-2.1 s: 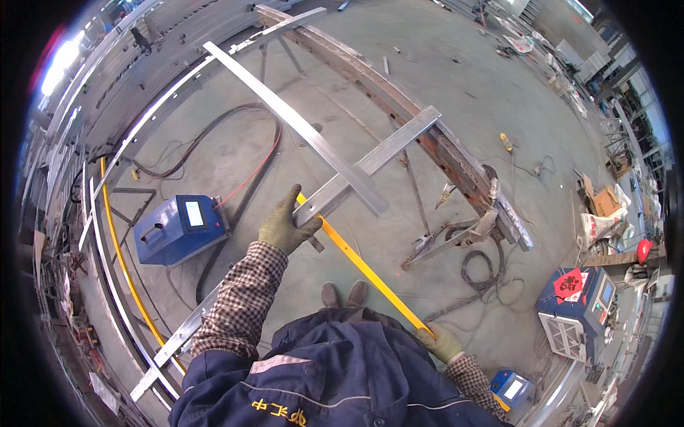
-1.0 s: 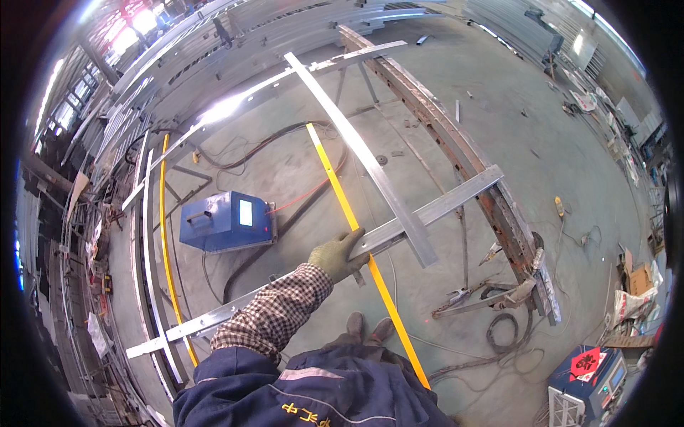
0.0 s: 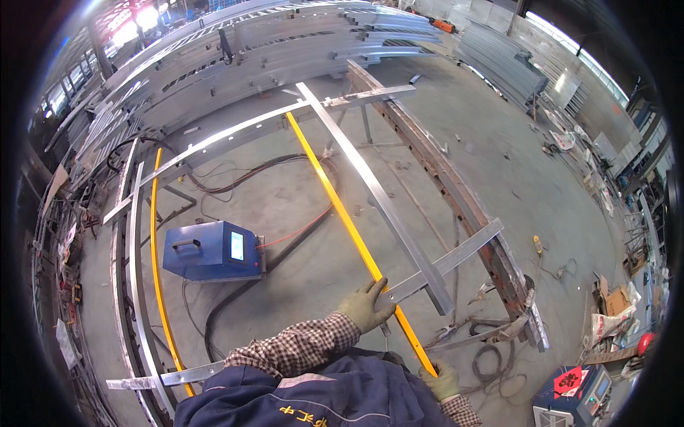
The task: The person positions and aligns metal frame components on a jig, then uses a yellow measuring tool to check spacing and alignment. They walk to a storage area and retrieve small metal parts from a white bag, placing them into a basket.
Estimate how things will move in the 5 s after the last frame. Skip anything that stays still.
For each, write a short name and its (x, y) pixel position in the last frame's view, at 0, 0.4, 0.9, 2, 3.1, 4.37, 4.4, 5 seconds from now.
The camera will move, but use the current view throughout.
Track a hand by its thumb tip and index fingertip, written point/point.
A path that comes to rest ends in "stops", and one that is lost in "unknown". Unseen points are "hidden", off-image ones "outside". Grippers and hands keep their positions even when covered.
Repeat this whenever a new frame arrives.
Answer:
yellow metal bar: (347, 221) (347, 218) (348, 221) (347, 222) (346, 220) (336, 202) stops
left hand: (393, 308)/(382, 279) (392, 310)/(382, 281) (391, 310)/(380, 282) (391, 309)/(381, 281) (346, 213)/(342, 212) (324, 171)/(327, 173) (324, 170)/(327, 172) (320, 164)/(323, 167)
right hand: (421, 372)/(427, 367) (422, 372)/(428, 366) (420, 374)/(428, 365) (419, 373)/(427, 367) (423, 376)/(431, 369) (430, 392)/(439, 384) (430, 393)/(440, 385) (430, 398)/(441, 392)

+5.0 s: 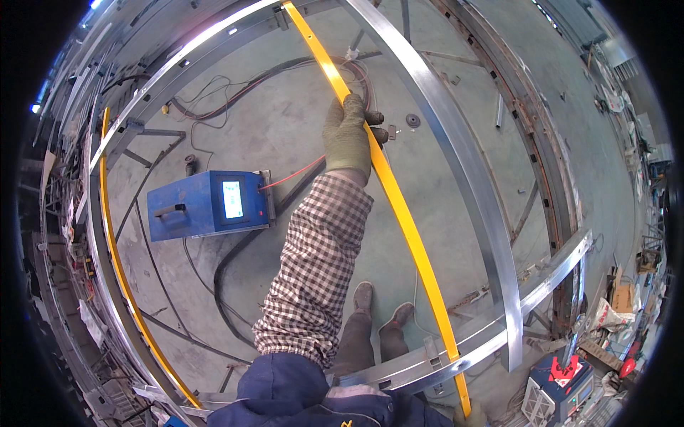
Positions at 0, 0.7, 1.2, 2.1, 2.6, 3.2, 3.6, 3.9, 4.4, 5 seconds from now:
yellow metal bar: (391, 188) (384, 181) (383, 180) (397, 206) stops
left hand: (354, 95)/(358, 97) (346, 85)/(348, 91) (376, 139)/(374, 143) (395, 340)/(384, 310) (429, 310)/(440, 280) (446, 348)/(453, 315) (448, 345)/(444, 305) (446, 347)/(448, 318) (448, 355)/(452, 328) (431, 360)/(420, 322)
right hand: (455, 410)/(466, 401) (453, 397)/(464, 387) (453, 403)/(462, 389) (456, 394)/(453, 387) (413, 416)/(407, 413) (412, 419)/(407, 416) (436, 400)/(434, 395) (447, 388)/(449, 381) (458, 370)/(455, 367) (466, 344)/(462, 342)

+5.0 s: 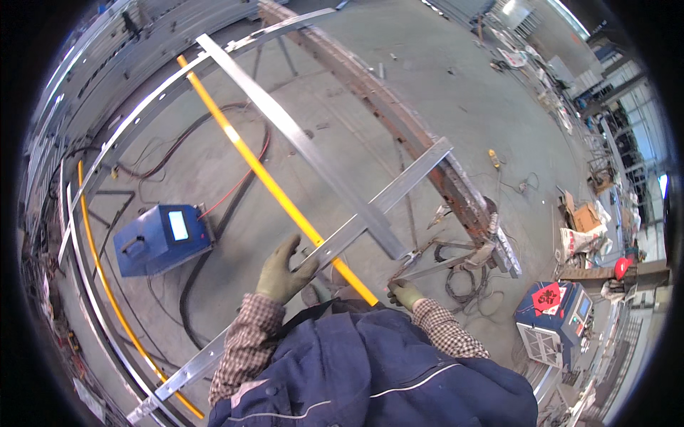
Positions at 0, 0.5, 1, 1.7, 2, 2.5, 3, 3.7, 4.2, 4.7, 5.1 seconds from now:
yellow metal bar: (260, 171) (260, 171) (260, 171) (260, 171) (242, 143) (241, 141) (231, 140) (234, 142) (234, 142) (235, 125) (244, 132)
silver metal rail frame: (310, 265) (310, 265) (310, 265) (232, 338) (238, 333) (238, 332) (220, 323) (254, 276) (285, 239) stops
left hand: (314, 263)/(297, 238) (311, 272)/(294, 258) (195, 348)/(192, 347) (185, 391)/(190, 372) (186, 386)/(191, 370) (183, 385)/(190, 370) (178, 373)/(185, 356) (186, 363)/(199, 353) (282, 205)/(269, 203) (294, 204)/(293, 213) (281, 205)/(280, 210)
right hand: (391, 283)/(389, 286) (422, 191)/(406, 196) (419, 175)/(414, 173) (424, 171)/(415, 178) (424, 173)/(421, 170) (426, 180)/(426, 166) (417, 159)/(416, 162) (397, 166)/(391, 179) (418, 169)/(401, 176) (409, 159)/(399, 160) (409, 162)/(396, 162)

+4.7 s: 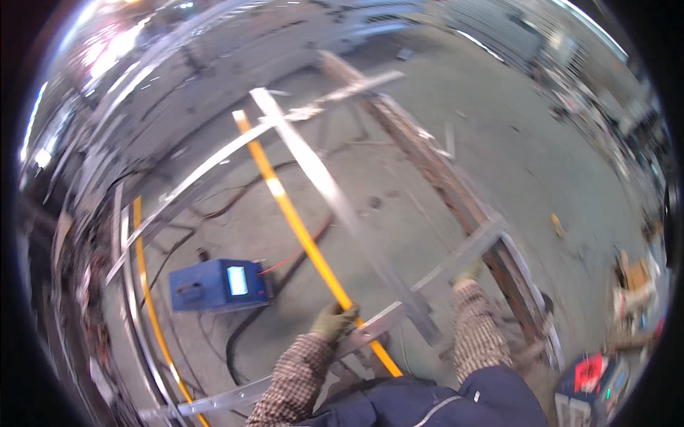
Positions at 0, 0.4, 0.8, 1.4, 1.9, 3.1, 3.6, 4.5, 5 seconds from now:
yellow metal bar: (301, 233) (304, 238) (347, 163) stops
left hand: (357, 304)/(355, 308) (344, 303)/(343, 304) (325, 282)/(321, 271) (468, 365)/(472, 352) outside/(455, 422) outside outside outside outside
right hand: (475, 251)/(465, 248) (476, 256)/(462, 254) (433, 390)/(427, 391) outside/(373, 425) outside outside outside outside (155, 411)/(161, 410)

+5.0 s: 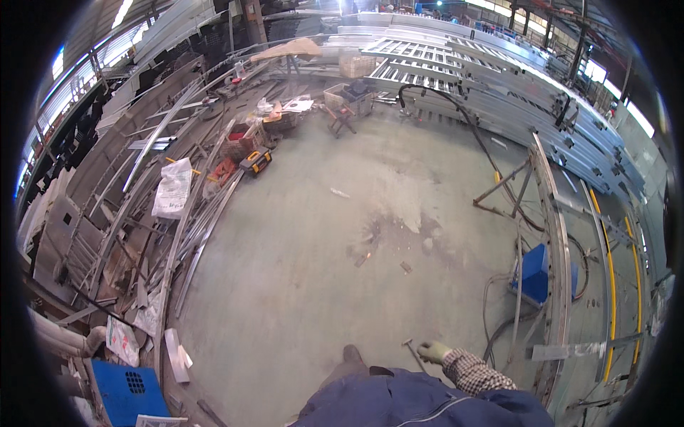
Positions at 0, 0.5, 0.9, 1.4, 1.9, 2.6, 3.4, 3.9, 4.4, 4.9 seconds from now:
left hand: (308, 404)/(308, 407) (287, 265)/(288, 272) (290, 230)/(288, 236) (288, 159)/(287, 164) (314, 134)/(312, 140) (337, 111)/(335, 116) (347, 110)/(346, 116) (344, 94)/(345, 98) (347, 95)/(348, 98) (343, 88)/(344, 91)
right hand: (418, 349)/(419, 351) (422, 319)/(425, 326) (394, 177)/(395, 184) (373, 192)/(379, 203) (398, 135)/(398, 142) (401, 108)/(402, 114) (398, 81)/(400, 85) (390, 77)/(392, 81) stops

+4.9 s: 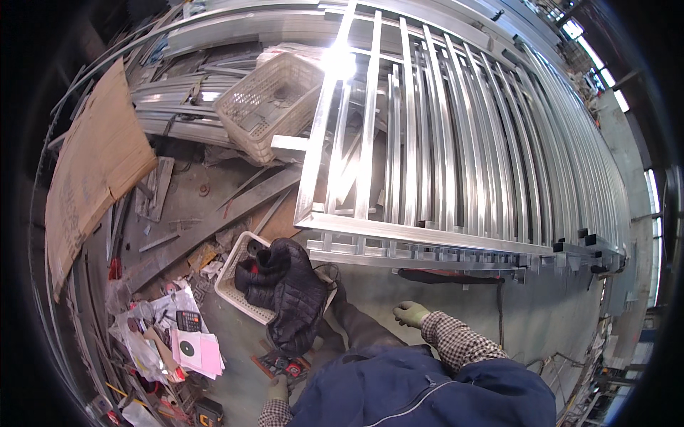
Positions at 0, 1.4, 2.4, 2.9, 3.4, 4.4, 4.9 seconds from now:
beige perforated plastic basket: (271, 107) (271, 107) (271, 107) (271, 107) (271, 107) (274, 102) (251, 105)
left hand: (283, 373)/(287, 375) (308, 381)/(312, 381) (320, 391)/(328, 389) (290, 367)/(295, 365) (258, 318)/(262, 319) (268, 154)/(266, 145) (207, 134)/(202, 136)
right hand: (394, 311)/(395, 313) (410, 308)/(410, 306) (360, 303)/(363, 301) (320, 276)/(318, 271) (372, 215)/(373, 209) (327, 158)/(345, 157) (312, 161)/(332, 164)

